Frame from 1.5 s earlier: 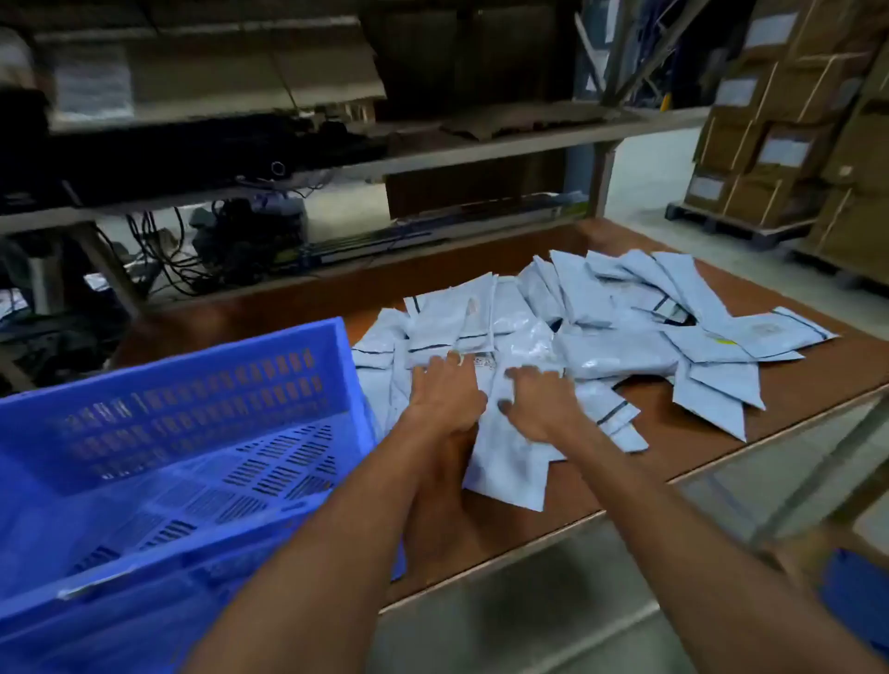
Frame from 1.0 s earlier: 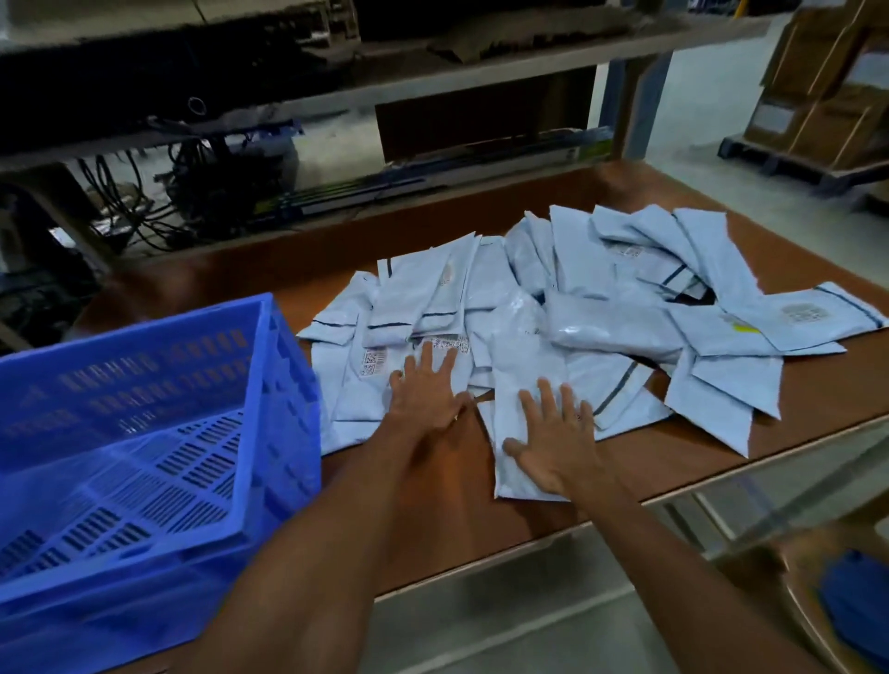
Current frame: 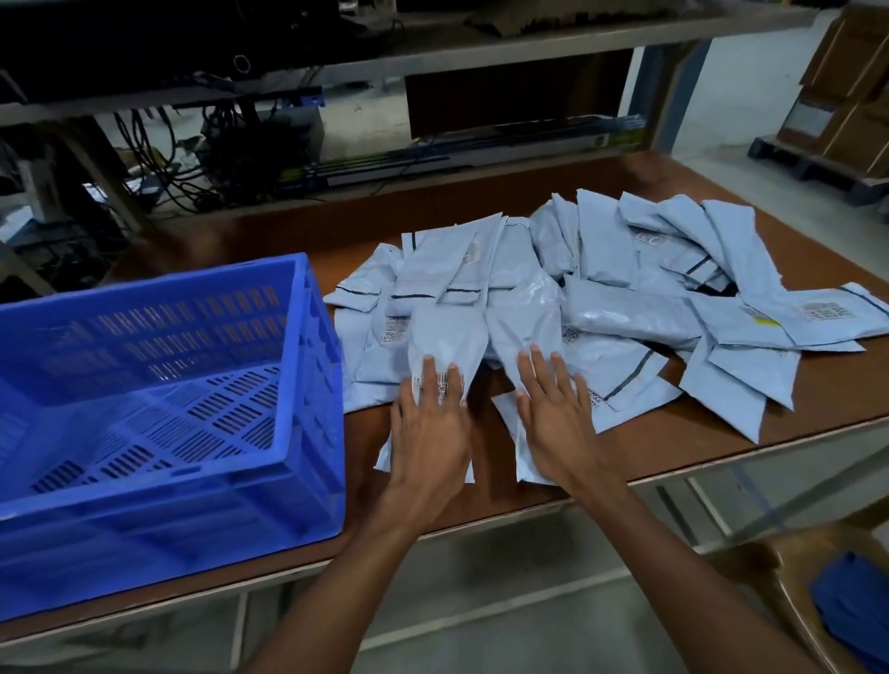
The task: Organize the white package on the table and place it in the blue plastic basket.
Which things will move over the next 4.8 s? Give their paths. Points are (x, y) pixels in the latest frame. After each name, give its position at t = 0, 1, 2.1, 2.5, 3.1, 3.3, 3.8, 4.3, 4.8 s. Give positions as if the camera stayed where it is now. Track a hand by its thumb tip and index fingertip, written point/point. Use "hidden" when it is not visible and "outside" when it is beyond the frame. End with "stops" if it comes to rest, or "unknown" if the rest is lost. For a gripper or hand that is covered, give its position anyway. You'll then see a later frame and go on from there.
white package with QR code: (438, 389) (194, 432) (214, 427) stops
white package: (535, 389) (267, 416) (270, 402) stops
white package with QR code: (386, 345) (386, 345) (386, 345) (410, 341) (403, 391) (401, 398) (402, 416) (202, 257) outside
white package with QR code: (625, 407) (625, 407) (625, 407) (586, 411) (508, 420) (508, 413) (514, 426) (382, 237) (138, 394)
left hand: (458, 408)/(453, 382) (204, 431)/(225, 413) (348, 298)/(339, 261) (449, 373)/(417, 337) (444, 429)/(415, 391) (451, 408)/(419, 370) (431, 436)/(422, 401) (224, 245)/(209, 178) (24, 438)/(27, 383)
right hand: (524, 387)/(524, 352) (250, 424)/(268, 420) (391, 241)/(390, 225) (490, 422)/(523, 393) (491, 433)/(496, 400) (468, 440)/(480, 397) (495, 448)/(487, 408) (334, 277)/(339, 231) (78, 411)/(79, 413)

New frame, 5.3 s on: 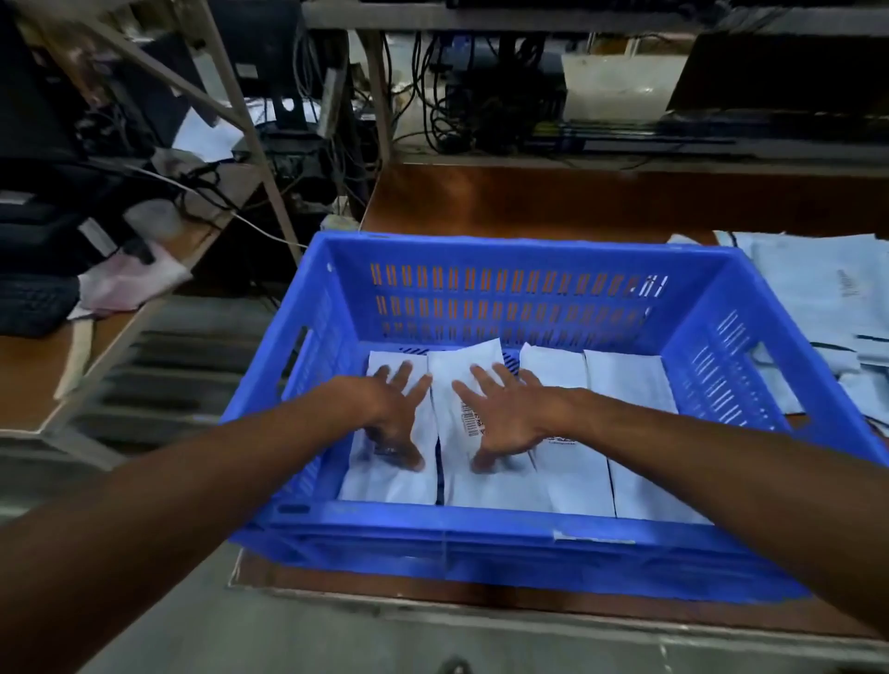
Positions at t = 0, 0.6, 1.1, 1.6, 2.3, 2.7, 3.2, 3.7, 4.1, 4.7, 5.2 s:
white package with QR code: (392, 431) (395, 406) stops
white package with QR code: (479, 424) (476, 401) stops
white package: (796, 398) (796, 398) (796, 398) (803, 372) (878, 480) (836, 485) outside (604, 366) (574, 401) (563, 414) (569, 407)
white package with black stripe: (807, 297) (807, 297) (807, 297) (810, 317) outside outside outside (721, 345) (663, 420) (655, 423) (651, 408)
left hand: (420, 467)/(423, 384) (485, 368)/(475, 293) outside (794, 426)/(742, 377) (880, 519)/(814, 458) (856, 499)/(804, 441) outside (624, 376)/(608, 322) (617, 418)/(585, 378) (592, 449)/(586, 369) outside
right hand: (471, 460)/(458, 379) (519, 336)/(508, 294) outside (840, 360)/(826, 324) outside outside outside (780, 335)/(732, 308) (639, 418)/(612, 392) (633, 440)/(619, 401) outside

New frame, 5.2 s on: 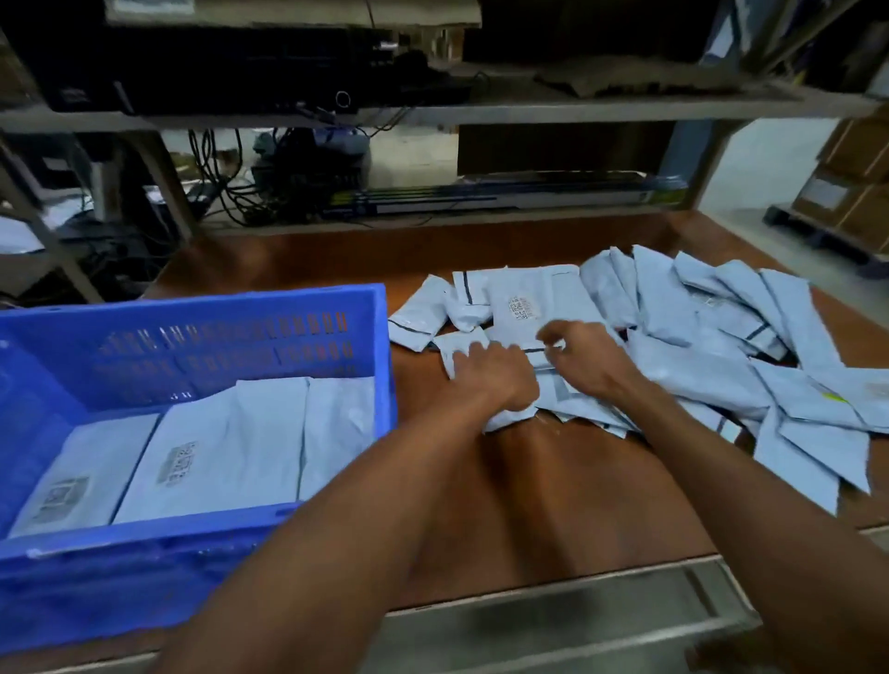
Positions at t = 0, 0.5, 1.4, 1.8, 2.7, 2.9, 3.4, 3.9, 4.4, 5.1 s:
white package: (479, 372) (473, 380) (478, 448) (468, 456) (56, 455) (77, 460) (75, 477) (88, 453) stops
white package with QR code and stripe: (522, 308) (517, 323) (553, 444) (557, 448) (162, 411) (166, 428) (180, 464) (177, 444) stops
white package: hidden hidden (517, 343) (517, 343) (517, 343) (517, 343) (517, 343) (517, 343) (518, 337) (476, 434)
white package with yellow mark: hidden hidden (601, 369) (601, 369) hidden hidden hidden hidden (591, 369) (581, 430)
left hand: (521, 377)/(509, 357) (513, 431)/(492, 399) (510, 456)/(488, 421) (490, 456)/(487, 415) (65, 431)/(76, 392) (100, 443)/(96, 417) (84, 507)/(101, 424) (396, 343)/(389, 298) (558, 371)/(537, 331) (507, 487)/(493, 455)
right hand: (550, 349)/(538, 337) (511, 381)/(507, 367) (529, 459)/(535, 419) (542, 458)/(541, 421) (123, 438)/(120, 391) (104, 448)/(131, 439) (130, 511)/(154, 443) (444, 278)/(441, 243) (584, 396)/(584, 361) (546, 481)/(548, 463)

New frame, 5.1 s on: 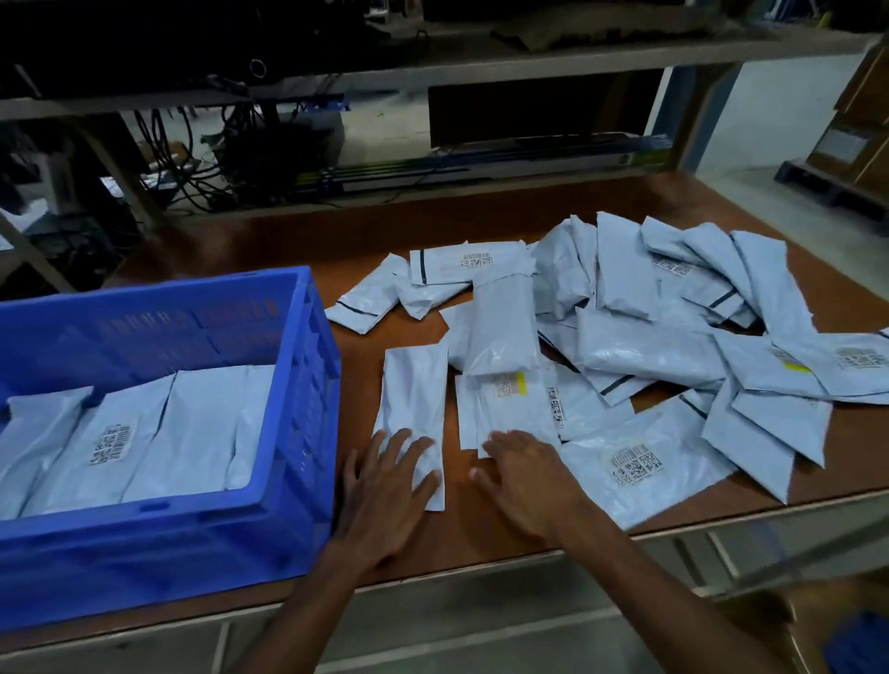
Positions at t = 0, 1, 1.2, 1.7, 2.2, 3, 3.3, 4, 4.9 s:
white package: (413, 417) (410, 426) (407, 416) (177, 302) (181, 425) (190, 425) stops
white package: (503, 320) (498, 376) (505, 365) (320, 260) (243, 394) (252, 412) stops
white package with yellow mark: (517, 410) (518, 465) (518, 465) (518, 465) (518, 465) (518, 465) (518, 465) (424, 446) (398, 412)
white package with QR code and stripe: (639, 461) (639, 461) (639, 461) (639, 461) (639, 461) (639, 461) (639, 461) (557, 462) (529, 436)
left hand: (436, 470)/(430, 437) (432, 426)/(431, 392) (420, 411)/(420, 375) (168, 286)/(161, 213) (166, 406)/(184, 376) (289, 340)/(293, 294) (502, 417)/(483, 367) (466, 462)/(442, 410) (427, 411)/(427, 367)
right hand: (474, 463)/(485, 445) (478, 428)/(481, 379) (489, 404)/(488, 357) (286, 286)/(295, 221) (193, 401)/(230, 396) (297, 286)/(292, 258) (576, 411)/(590, 390) (508, 476)/(517, 425) (510, 415)/(514, 383)

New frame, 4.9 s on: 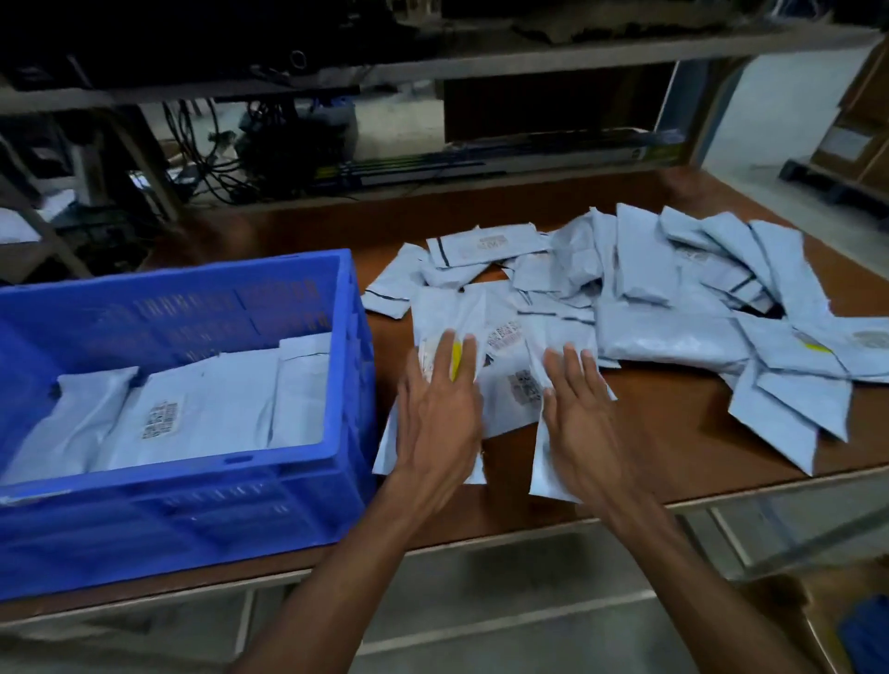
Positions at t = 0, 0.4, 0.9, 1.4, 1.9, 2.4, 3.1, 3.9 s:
white package with yellow mark: (442, 382) (135, 250) (80, 431) (78, 434) (76, 411) stops
white package with QR code and stripe: (569, 403) (225, 242) (139, 419) (148, 422) (153, 413) stops
white package with QR code: (517, 392) (517, 392) (517, 392) (517, 392) (517, 392) (522, 391) (478, 449) (462, 455)
glossy white package: (671, 335) (671, 335) (671, 335) (671, 335) (671, 335) (670, 333) (595, 410) (582, 431)
left hand: (472, 380)/(467, 341) (135, 246)/(143, 208) (70, 420)/(103, 402) (73, 449)/(76, 391) (426, 338)/(417, 295) (543, 420)/(539, 379) (519, 439)/(490, 393) (504, 433)/(494, 404)
right hand: (550, 384)/(549, 357) (225, 238)/(234, 197) (99, 422)/(139, 405) (120, 465)/(154, 414) (459, 285)/(461, 288) (609, 351)/(617, 321) (590, 411)/(590, 397) (567, 428)/(569, 381)

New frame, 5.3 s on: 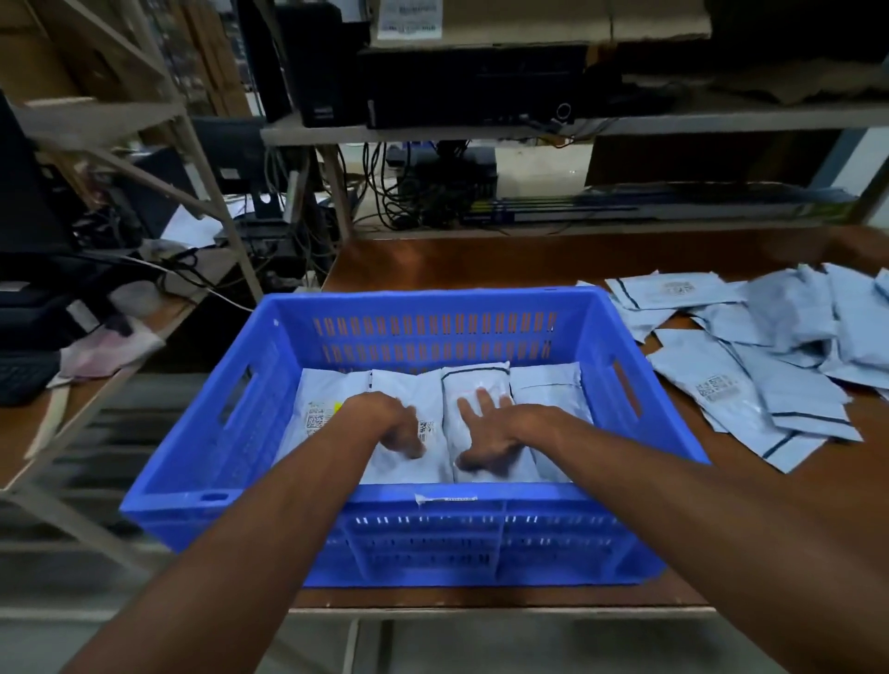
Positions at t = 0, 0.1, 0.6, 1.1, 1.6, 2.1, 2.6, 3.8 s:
white package with QR code and stripe: (722, 392) (722, 392) (722, 392) (727, 390) (745, 461) (724, 472) (788, 389) (417, 420)
white package with black stripe: (799, 393) (799, 393) (799, 393) (789, 391) (875, 479) (865, 490) (882, 407) (554, 409)
left hand: (422, 448)/(413, 403) (424, 436)/(414, 394) (776, 381)/(742, 344) (802, 437)/(764, 391) (773, 513)/(765, 480) (773, 462)/(724, 428) (825, 376)/(797, 331) (456, 425)/(432, 378)
right hand: (458, 464)/(461, 395) (457, 456)/(462, 396) (809, 343)/(792, 342) (802, 421)/(789, 393) outside/(871, 499) (844, 486)/(805, 443) (878, 398)/(851, 365) (517, 424)/(530, 395)

